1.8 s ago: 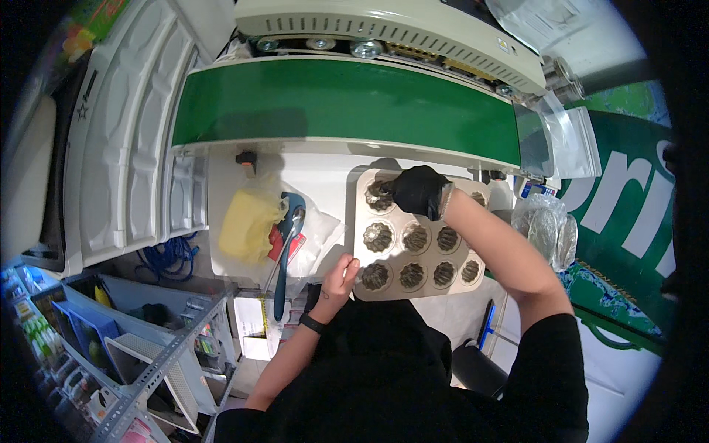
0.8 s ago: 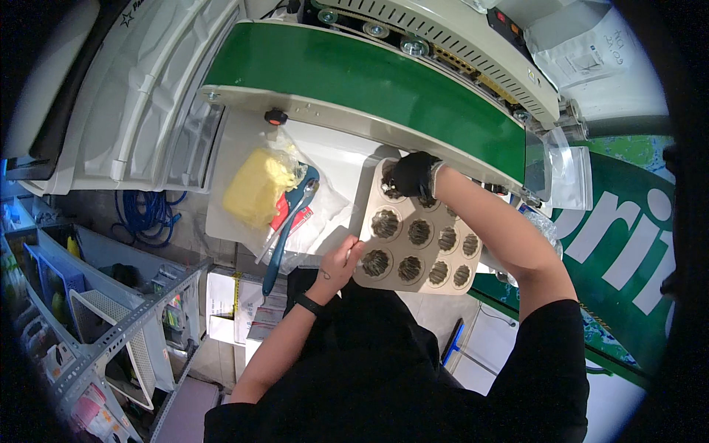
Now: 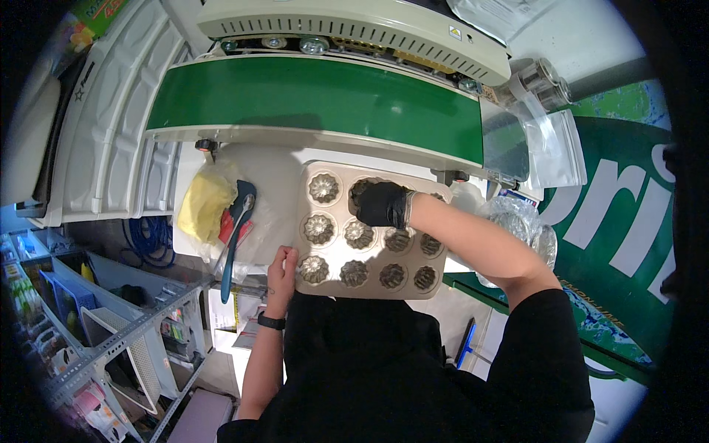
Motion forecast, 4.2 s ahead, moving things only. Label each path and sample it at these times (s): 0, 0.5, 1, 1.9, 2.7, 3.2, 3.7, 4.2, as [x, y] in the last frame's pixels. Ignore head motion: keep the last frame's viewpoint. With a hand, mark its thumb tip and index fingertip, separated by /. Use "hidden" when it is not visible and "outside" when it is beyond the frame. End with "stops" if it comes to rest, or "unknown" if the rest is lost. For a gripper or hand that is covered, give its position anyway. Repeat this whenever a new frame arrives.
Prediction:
left hand: [294, 251]/[296, 257] [293, 252]/[293, 257] [301, 254]/[302, 255] [303, 255]/[305, 260] [304, 251]/[303, 253] [303, 249]/[302, 250] [296, 257]/[298, 261] [282, 258]/[285, 271]
right hand: [368, 208]/[369, 207] [387, 206]/[389, 204] [348, 194]/[344, 189] [353, 182]/[356, 178] [348, 180]/[352, 179] [336, 190]/[341, 184] [399, 162]/[389, 170] [359, 176]/[357, 207]

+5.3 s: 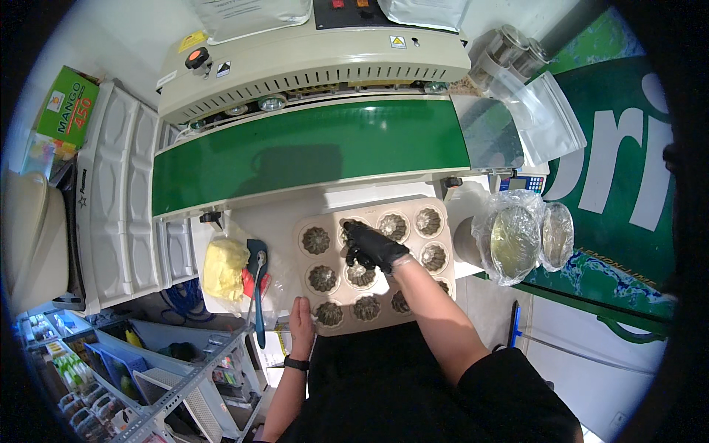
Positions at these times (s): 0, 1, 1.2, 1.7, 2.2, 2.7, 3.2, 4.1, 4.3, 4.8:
small piece of butter: hidden [345, 242] [346, 242] [348, 242] [350, 243] [353, 239] [357, 235] [357, 242] [359, 242] [364, 238]
right hand: [352, 220]/[342, 231] [350, 222]/[344, 232] [347, 220]/[345, 237] [347, 215]/[359, 240] [349, 232]/[353, 238] [347, 234]/[356, 243] [355, 234]/[357, 236] [354, 233]/[358, 236] [354, 233]/[359, 232] [360, 226]/[362, 230]

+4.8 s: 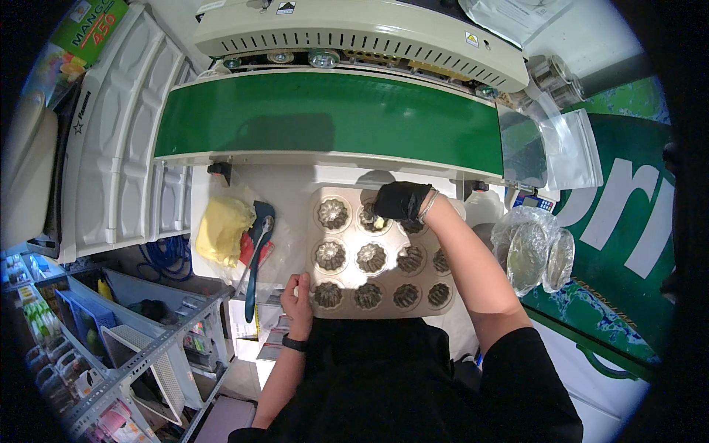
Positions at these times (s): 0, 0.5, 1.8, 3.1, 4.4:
right hand: [379, 209]/[378, 213] [377, 211]/[382, 212] [378, 206]/[385, 204] [382, 204]/[387, 201] [387, 215]/[384, 216]

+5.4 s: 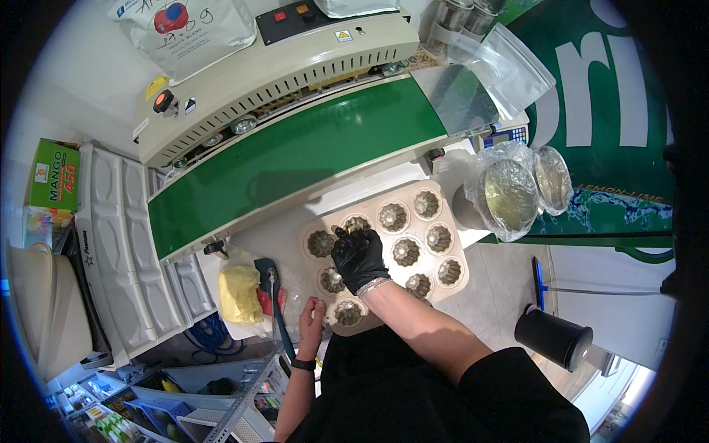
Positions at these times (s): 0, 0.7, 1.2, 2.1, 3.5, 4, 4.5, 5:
small piece of butter: hidden [364, 222] [350, 226] [350, 228] [387, 218] [436, 230] [381, 244] [355, 235]
right hand: [367, 227]/[354, 227] [384, 234]/[372, 230] [364, 221]/[353, 223] [363, 219]/[351, 229] [417, 208]/[398, 218] [464, 223]/[445, 230] [402, 235]/[387, 246] [353, 228]/[360, 242]

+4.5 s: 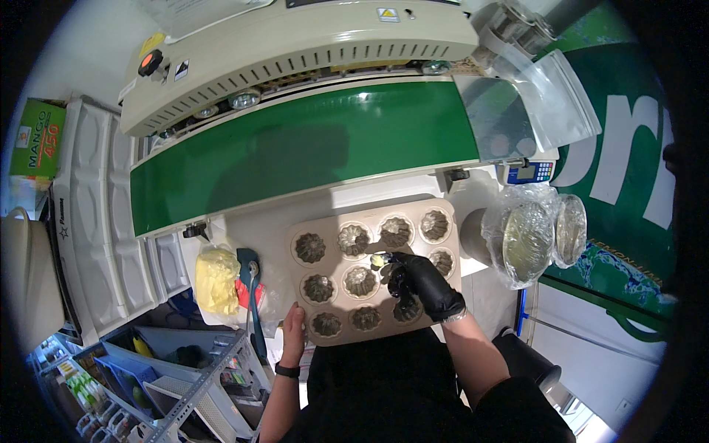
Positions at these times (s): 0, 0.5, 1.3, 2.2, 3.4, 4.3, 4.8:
small piece of butter: [378, 260] [351, 241] [422, 253] [395, 262] [400, 262] [390, 261] [402, 283]
left hand: [298, 309]/[304, 300] [302, 308]/[311, 307] [299, 304]/[304, 294] [294, 306]/[305, 301] [296, 308]/[309, 301] [296, 307]/[308, 302] [299, 310]/[307, 314]
right hand: [403, 256]/[383, 263] [351, 235]/[355, 250] [449, 238]/[434, 247] [410, 257]/[399, 260] [411, 262]/[401, 262] [408, 257]/[390, 261] [416, 290]/[406, 289]

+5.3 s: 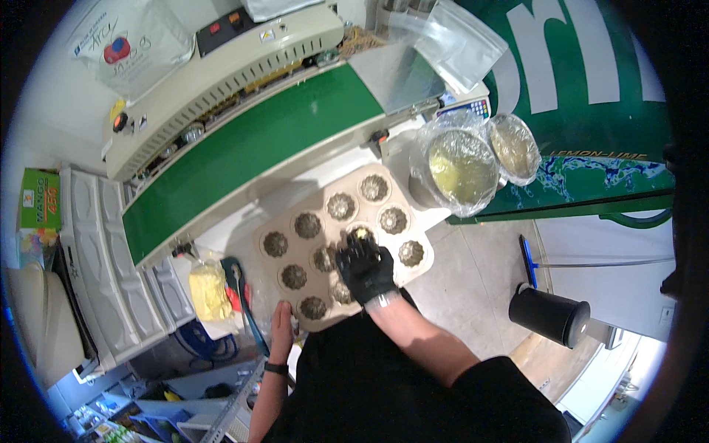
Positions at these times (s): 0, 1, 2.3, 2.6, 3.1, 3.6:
small piece of butter: [361, 234] hidden [439, 239] [447, 240] [424, 244] [345, 210]
left hand: [286, 303]/[295, 310] [286, 290]/[292, 291] [266, 295]/[273, 290] [271, 296]/[280, 299] [274, 295]/[282, 303] [275, 296]/[280, 289]
right hand: [380, 243]/[370, 235] [371, 228]/[376, 225] [453, 242]/[440, 240] [462, 245]/[446, 238] [440, 247]/[428, 247] [365, 202]/[349, 214]

